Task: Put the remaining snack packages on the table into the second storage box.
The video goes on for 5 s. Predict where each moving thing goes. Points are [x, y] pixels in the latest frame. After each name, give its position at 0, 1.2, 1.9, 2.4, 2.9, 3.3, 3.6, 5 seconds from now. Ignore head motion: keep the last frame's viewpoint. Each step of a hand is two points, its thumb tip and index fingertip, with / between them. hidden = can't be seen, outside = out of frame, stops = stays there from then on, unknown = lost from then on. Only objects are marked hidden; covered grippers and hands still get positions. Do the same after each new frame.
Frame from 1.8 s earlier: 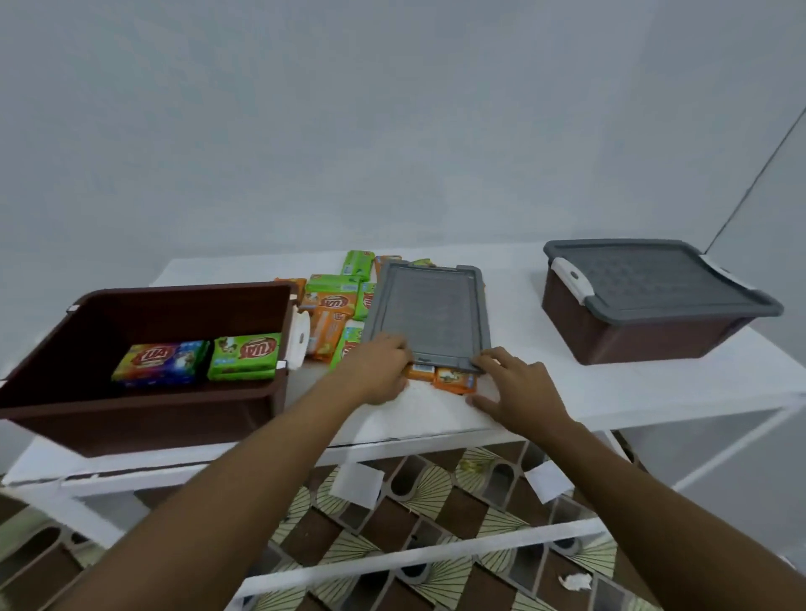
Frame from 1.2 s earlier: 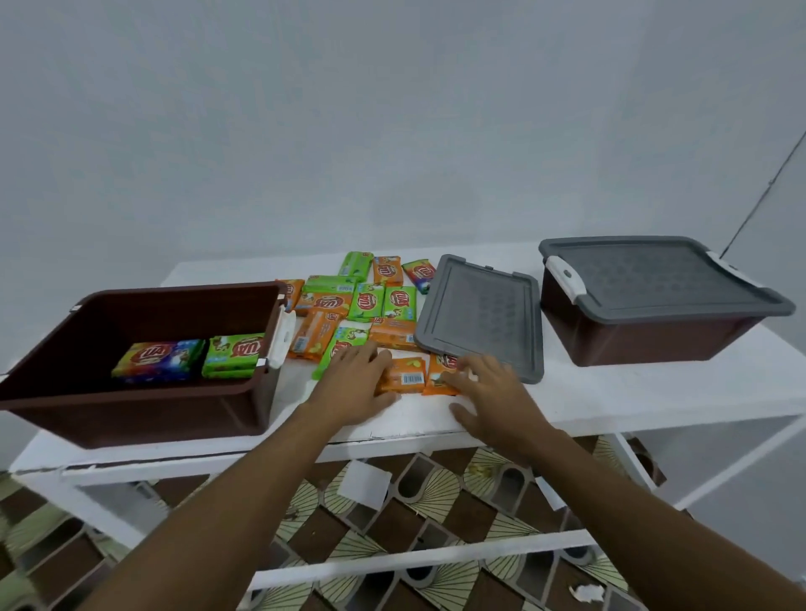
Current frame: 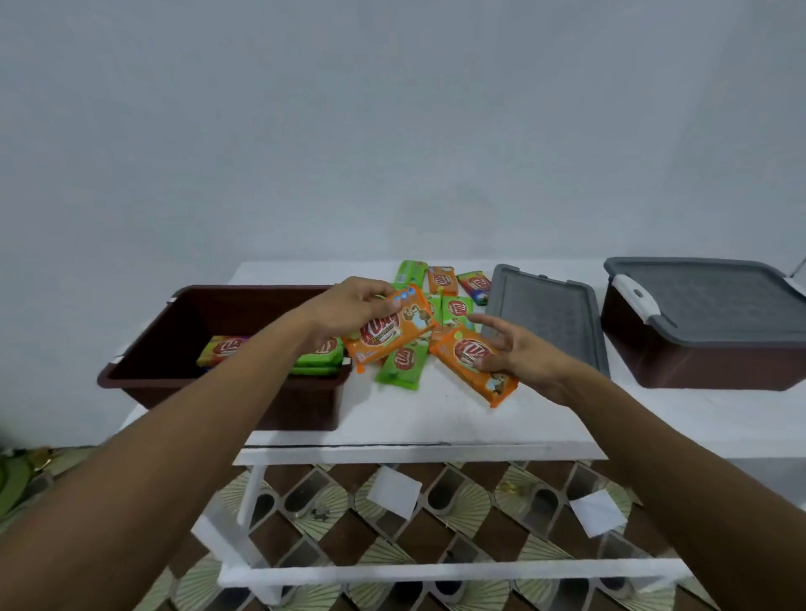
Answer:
orange snack package: [390, 328] [220, 389] [211, 383] stops
orange snack package: [474, 364] [297, 389] stops
green snack package: [404, 363] [404, 363] [404, 363] [404, 363] [405, 352] [437, 363] [430, 307] [250, 344]
orange snack package: [454, 344] [454, 344] [454, 344] [457, 358] [506, 376] [504, 369] [486, 329] [303, 340]
left hand: [402, 302]/[404, 311] [216, 382]/[241, 384] [293, 316]/[301, 317] [419, 337]/[409, 332] [437, 378]/[432, 354] [441, 389]/[427, 354] [426, 326]/[419, 285] [225, 361]/[239, 327]
right hand: [470, 364]/[464, 318] [301, 379]/[289, 377] [393, 294]/[376, 293] [455, 379]/[463, 354] [520, 364]/[514, 360] [504, 362]/[507, 352] [454, 319]/[474, 312] [297, 349]/[308, 326]

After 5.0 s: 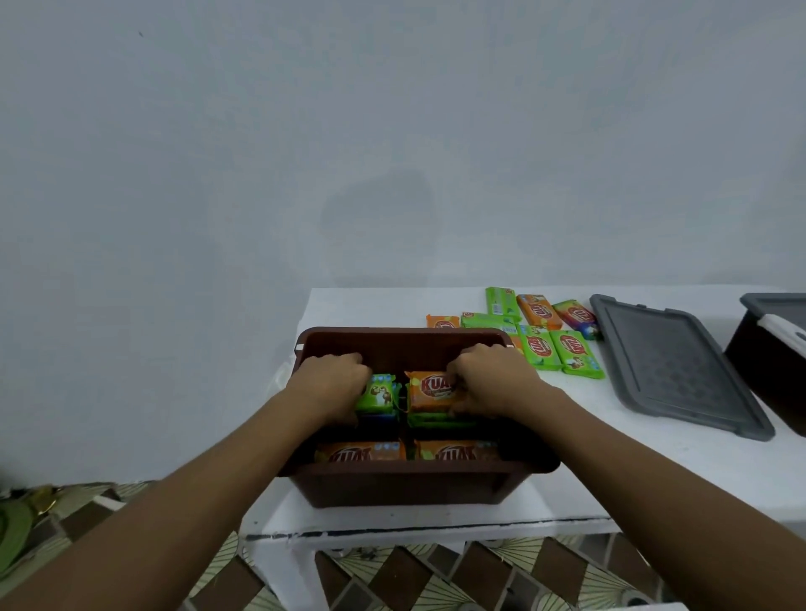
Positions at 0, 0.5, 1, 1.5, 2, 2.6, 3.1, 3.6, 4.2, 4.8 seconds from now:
orange snack package: [443, 322] [443, 322] [443, 322] [438, 337] [438, 309] [423, 260] [380, 345] [363, 408] [360, 447] [358, 450]
green snack package: [485, 321] [485, 321] [485, 321] [482, 320] [513, 304] [508, 277] [468, 350] [466, 421] [459, 448] [459, 452]
left hand: [357, 419]/[362, 376] [428, 314]/[421, 306] [458, 322]/[440, 303] [455, 332]/[440, 313] [450, 308]/[437, 300] [430, 241]/[429, 242] [397, 337]/[401, 320] [385, 398]/[396, 387] [374, 449]/[379, 440] [374, 447]/[372, 444]
right hand: [447, 406]/[447, 376] [512, 306]/[504, 309] [508, 325]/[501, 313] [490, 333]/[480, 305] [510, 300]/[506, 294] [510, 256]/[489, 269] [450, 339]/[437, 320] [449, 412]/[428, 392] [450, 438]/[432, 424] [464, 442]/[443, 432]

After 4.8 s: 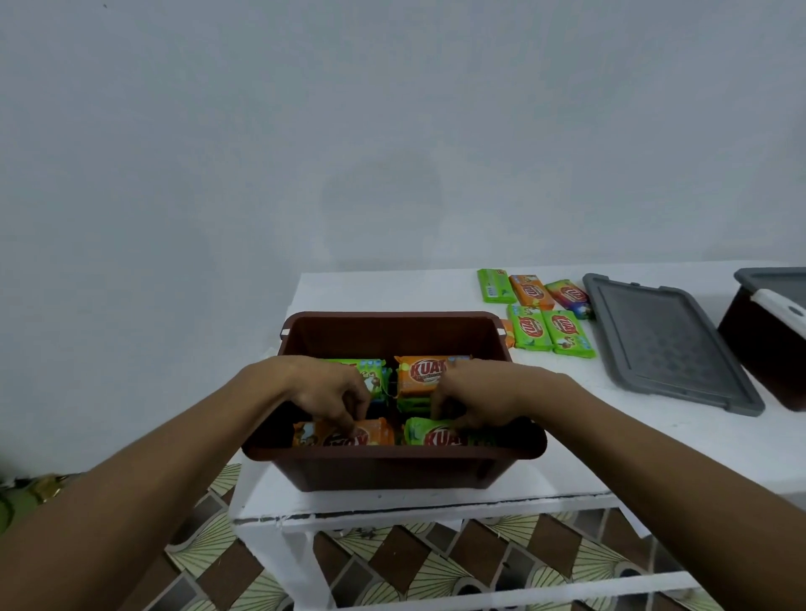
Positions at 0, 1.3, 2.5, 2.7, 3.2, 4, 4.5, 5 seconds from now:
rainbow snack package: [570, 297] [570, 297] [542, 292] [542, 291] [570, 304] [560, 296] [558, 285] [562, 291]
green snack package: [496, 285] [496, 285] [486, 283] [483, 279] [472, 297] stops
left hand: [360, 430]/[358, 428] [511, 298]/[509, 289] [483, 306]/[474, 264] [478, 288]/[465, 277] [472, 287]/[462, 278] [485, 300]/[467, 271] [486, 301]/[466, 272] [495, 293]/[476, 262]
right hand: [451, 423]/[430, 414] [570, 312]/[558, 308] [540, 298]/[531, 273] [536, 302]/[528, 274] [525, 299]/[515, 272] [544, 307]/[527, 266] [550, 264]/[542, 259] [580, 289]/[585, 259]

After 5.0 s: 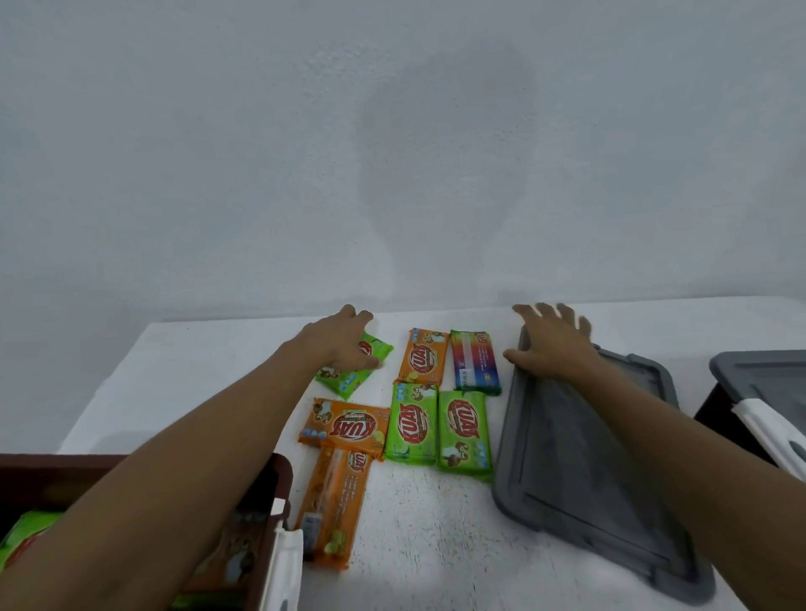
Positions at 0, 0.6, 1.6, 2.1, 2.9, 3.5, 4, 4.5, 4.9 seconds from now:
gray plastic lid: [598, 460] [580, 565] outside stops
rainbow snack package: [475, 362] [475, 362] [482, 363] [491, 357] [217, 356] [26, 582] [63, 567] [47, 558] [47, 558]
orange snack package: hidden hidden [559, 369] [553, 372] [357, 385] [216, 527] stops
left hand: [381, 363]/[368, 312] [428, 374]/[426, 335] [493, 379]/[465, 358] [486, 374]/[480, 345] [219, 410]/[226, 335] outside/[64, 534] [55, 604]/[113, 511] [86, 520]/[108, 494] [268, 419]/[274, 412]
right hand: [505, 353]/[517, 307] [512, 382]/[537, 377] [572, 347]/[575, 351] [564, 359]/[569, 351] [276, 410]/[327, 369] outside/[158, 506] [148, 598]/[187, 510] [144, 557]/[169, 528] [424, 457]/[421, 438]

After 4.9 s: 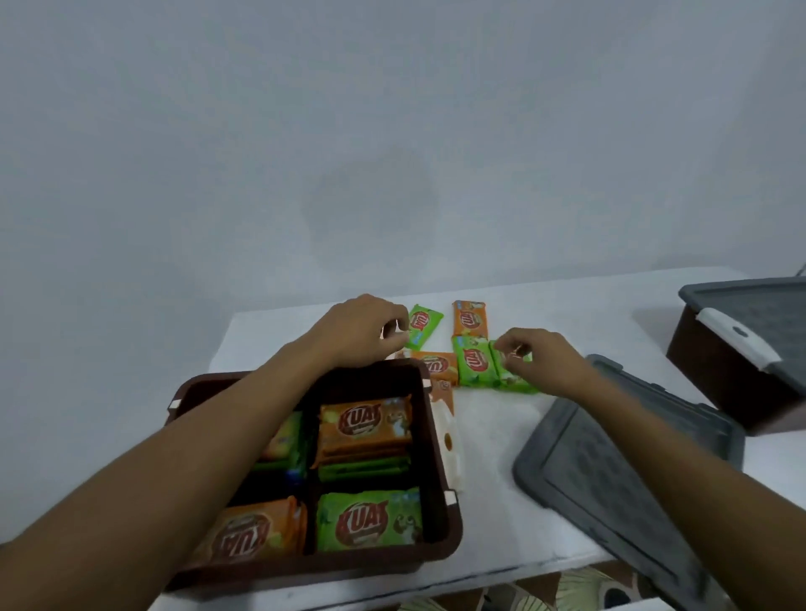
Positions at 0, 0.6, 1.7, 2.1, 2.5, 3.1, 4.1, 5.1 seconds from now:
orange snack package: [470, 319] [470, 319] [485, 313] [489, 292] [410, 284] [249, 472] [237, 520] [234, 525]
green snack package: [514, 369] [514, 369] [532, 340] [544, 323] [489, 301] [375, 451] [369, 504] [373, 505]
left hand: [407, 333]/[405, 332] [478, 373]/[481, 322] [492, 333]/[466, 283] [482, 295]/[485, 293] [408, 271]/[412, 276] [273, 452]/[279, 454] [261, 502]/[269, 501] [359, 355]/[366, 364]
right hand: [504, 362]/[498, 351] [514, 375]/[508, 323] [536, 337]/[531, 310] [542, 308]/[540, 303] [489, 279]/[482, 277] [356, 424]/[350, 417] [355, 483]/[355, 478] [460, 351]/[448, 355]

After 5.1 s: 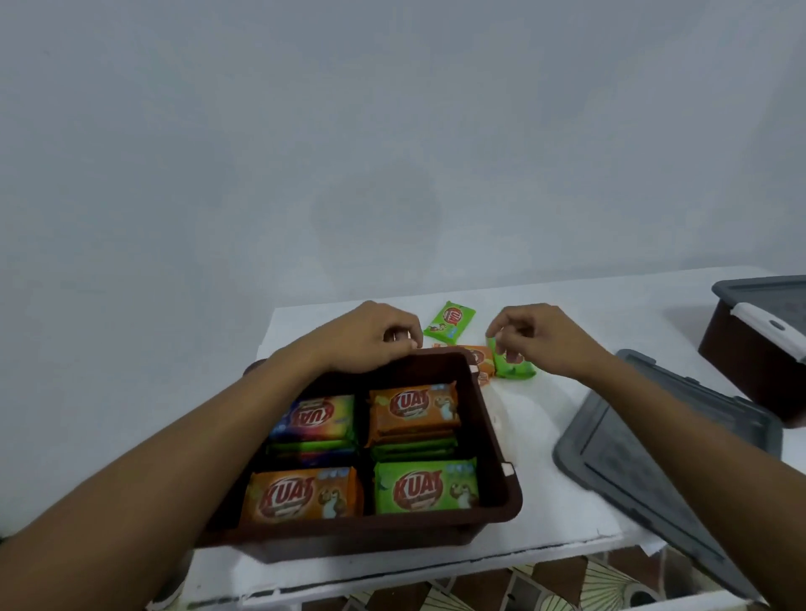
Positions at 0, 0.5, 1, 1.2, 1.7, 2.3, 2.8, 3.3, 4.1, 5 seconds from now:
green snack package: [450, 321] [455, 321] [483, 333] [486, 338] [468, 327] [392, 296] [337, 384] [329, 405] stops
green snack package: [511, 360] [517, 341] [539, 324] [555, 329] [552, 334] [482, 298] [409, 373] [404, 398] [411, 399] [411, 399]
left hand: [413, 341]/[419, 350] [463, 322]/[456, 311] [477, 329]/[486, 303] [483, 338]/[501, 311] [483, 327]/[478, 306] [420, 310]/[400, 278] [339, 416]/[339, 368] [323, 435]/[326, 392] [331, 482]/[334, 464] [455, 329]/[452, 328]
right hand: [504, 340]/[494, 343] [513, 365]/[520, 347] [545, 345]/[549, 300] [553, 320]/[554, 297] [566, 339]/[545, 309] [477, 322]/[486, 285] [410, 408]/[394, 356] [410, 422]/[406, 391] [414, 462]/[407, 451] [506, 370]/[489, 355]

